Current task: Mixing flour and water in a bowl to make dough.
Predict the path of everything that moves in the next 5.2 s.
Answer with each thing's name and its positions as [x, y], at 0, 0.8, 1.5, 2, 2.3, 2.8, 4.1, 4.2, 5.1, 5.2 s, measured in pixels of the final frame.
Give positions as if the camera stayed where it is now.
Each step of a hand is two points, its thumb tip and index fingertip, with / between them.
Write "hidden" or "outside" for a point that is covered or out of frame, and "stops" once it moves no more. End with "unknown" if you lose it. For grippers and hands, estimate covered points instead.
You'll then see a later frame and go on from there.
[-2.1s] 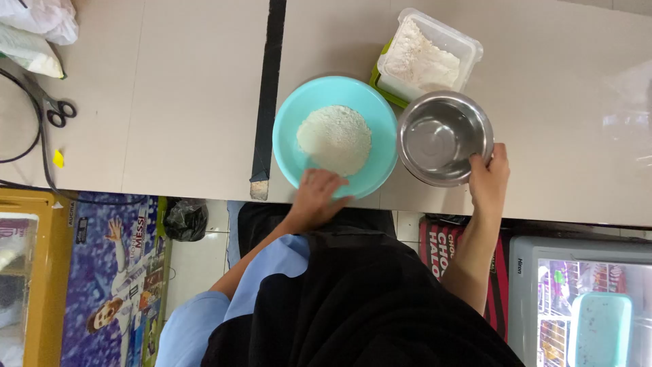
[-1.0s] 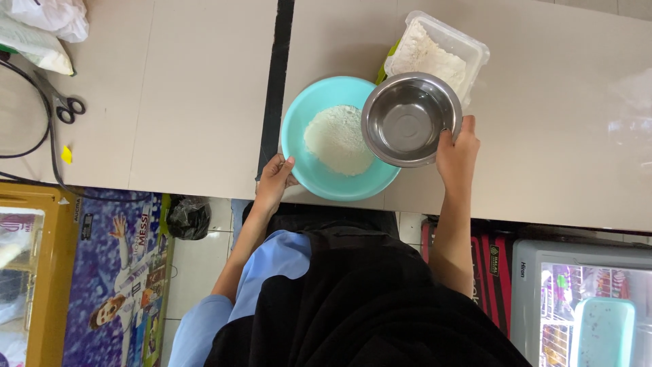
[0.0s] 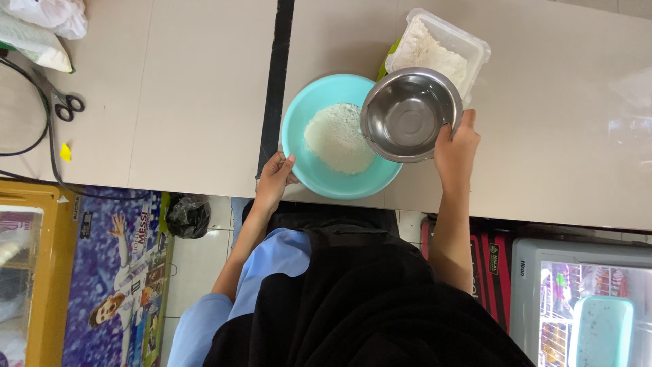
stainless steel bowl: [412, 115] [400, 113] [408, 112] [448, 139] [456, 159] [442, 156] stops
turquoise plastic mixing bowl: [343, 137] [346, 138] [345, 137] [346, 137] [345, 141] [340, 143] [335, 148] [335, 149] [341, 142] [341, 141]
left hand: [291, 156]/[296, 164] [293, 157]/[298, 165] [292, 156]/[296, 166] [292, 155]/[298, 163] [288, 154]/[293, 165] [281, 152]/[284, 167] [277, 155]/[280, 167] [276, 155]/[279, 167] [284, 157]/[287, 163] [284, 157]/[288, 164]
right hand: [448, 126]/[452, 119] [437, 123]/[441, 115] [445, 124]/[452, 114] [479, 160]/[481, 153] [483, 179]/[488, 175] [465, 176]/[469, 173] [311, 167]/[308, 136] [317, 173]/[304, 151] [347, 159]/[345, 135] [351, 163]/[351, 144]

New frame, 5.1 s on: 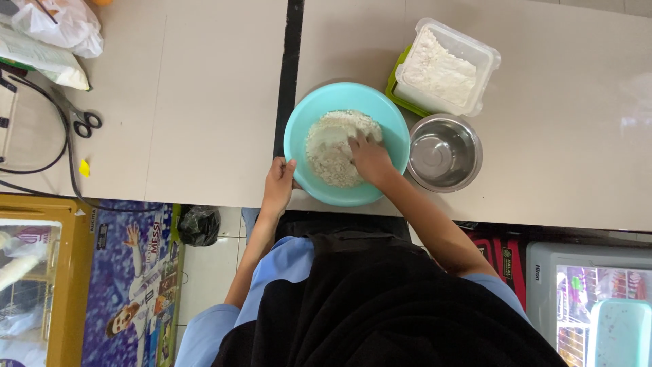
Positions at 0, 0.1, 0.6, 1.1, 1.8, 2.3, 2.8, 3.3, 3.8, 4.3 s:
left hand: [292, 160]/[295, 166] [292, 160]/[296, 166] [301, 167]/[298, 164] stops
right hand: [354, 161]/[351, 137] [358, 165]/[357, 147] [328, 157]/[315, 135] [347, 188]/[349, 172] [331, 189]/[320, 175] [343, 139]/[333, 127] [374, 174]/[373, 175] [329, 169]/[322, 163] [357, 140]/[354, 134] [354, 189]/[349, 185]

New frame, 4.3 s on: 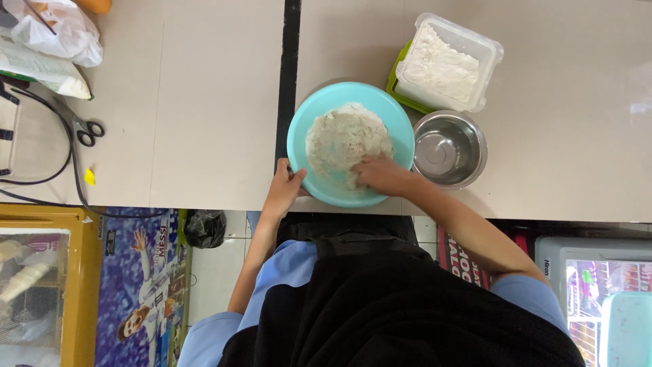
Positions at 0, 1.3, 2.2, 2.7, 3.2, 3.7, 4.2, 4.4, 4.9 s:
left hand: [303, 168]/[297, 168] [307, 169]/[299, 168] [307, 166]/[298, 166] [299, 141]/[291, 141] [299, 125]/[299, 120] [296, 126]/[294, 119] stops
right hand: [356, 192]/[351, 188] [328, 153]/[316, 147] [340, 138]/[330, 128] [347, 170]/[341, 155] [348, 152]/[348, 117] [364, 178]/[349, 171] [351, 151]/[331, 123] [363, 170]/[351, 137] [341, 159]/[340, 157]

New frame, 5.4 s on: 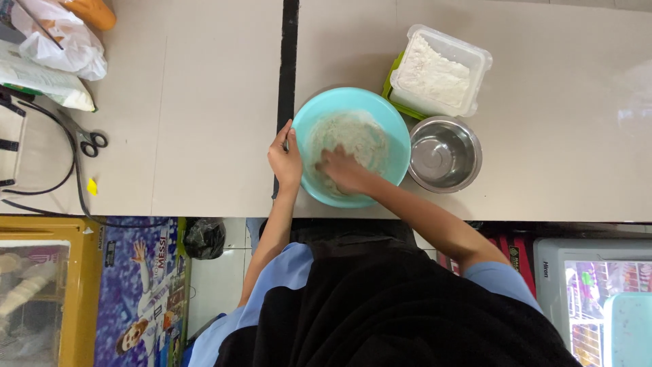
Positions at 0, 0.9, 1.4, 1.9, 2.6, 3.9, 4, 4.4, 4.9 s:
flour dough mixture: [347, 151] [347, 161] [349, 157] [348, 155] [345, 148] [341, 164] [341, 165] [341, 160] [346, 155]
right hand: [334, 176]/[316, 167] [349, 189]/[337, 179] [356, 156]/[349, 148] [335, 184]/[323, 169] [334, 171]/[322, 134] [344, 166]/[341, 166] [350, 170]/[344, 161] [333, 158]/[331, 148] [348, 148]/[339, 124]

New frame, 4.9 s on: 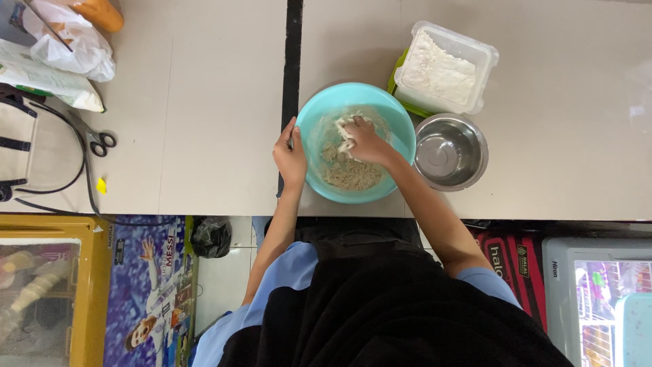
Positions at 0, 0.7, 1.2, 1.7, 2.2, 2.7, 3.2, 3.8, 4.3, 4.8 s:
right hand: [350, 147]/[341, 124] [354, 160]/[354, 150] [331, 157]/[326, 122] [343, 165]/[340, 158] [371, 173]/[351, 158] [367, 176]/[367, 154] [332, 182]/[323, 175] [346, 155]/[343, 150] [346, 160]/[338, 123] [345, 169]/[342, 166]

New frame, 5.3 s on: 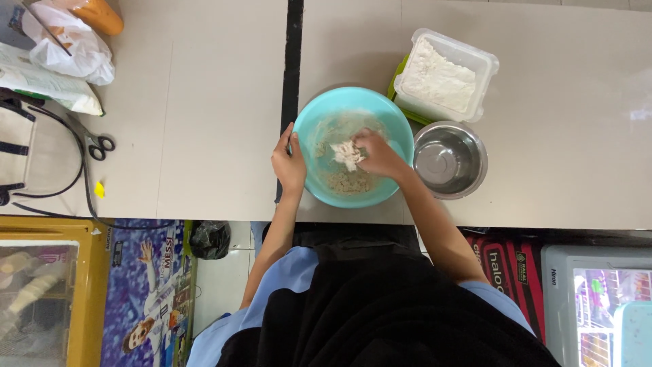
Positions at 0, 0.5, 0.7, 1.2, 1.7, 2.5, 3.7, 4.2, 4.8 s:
left hand: [294, 132]/[291, 124] [294, 133]/[292, 125] [295, 133]/[292, 125] [296, 134]/[293, 124] [309, 131]/[297, 111] [332, 125]/[342, 132] [352, 128]/[352, 119] [328, 114]/[344, 123] [340, 140]/[364, 134]
right hand: [362, 163]/[356, 151] [347, 178]/[336, 157] [352, 168]/[350, 158] [341, 177]/[319, 149] [358, 159]/[363, 123] [344, 165]/[344, 141] [348, 146]/[348, 133] [350, 153]/[344, 138] [359, 136]/[355, 136]

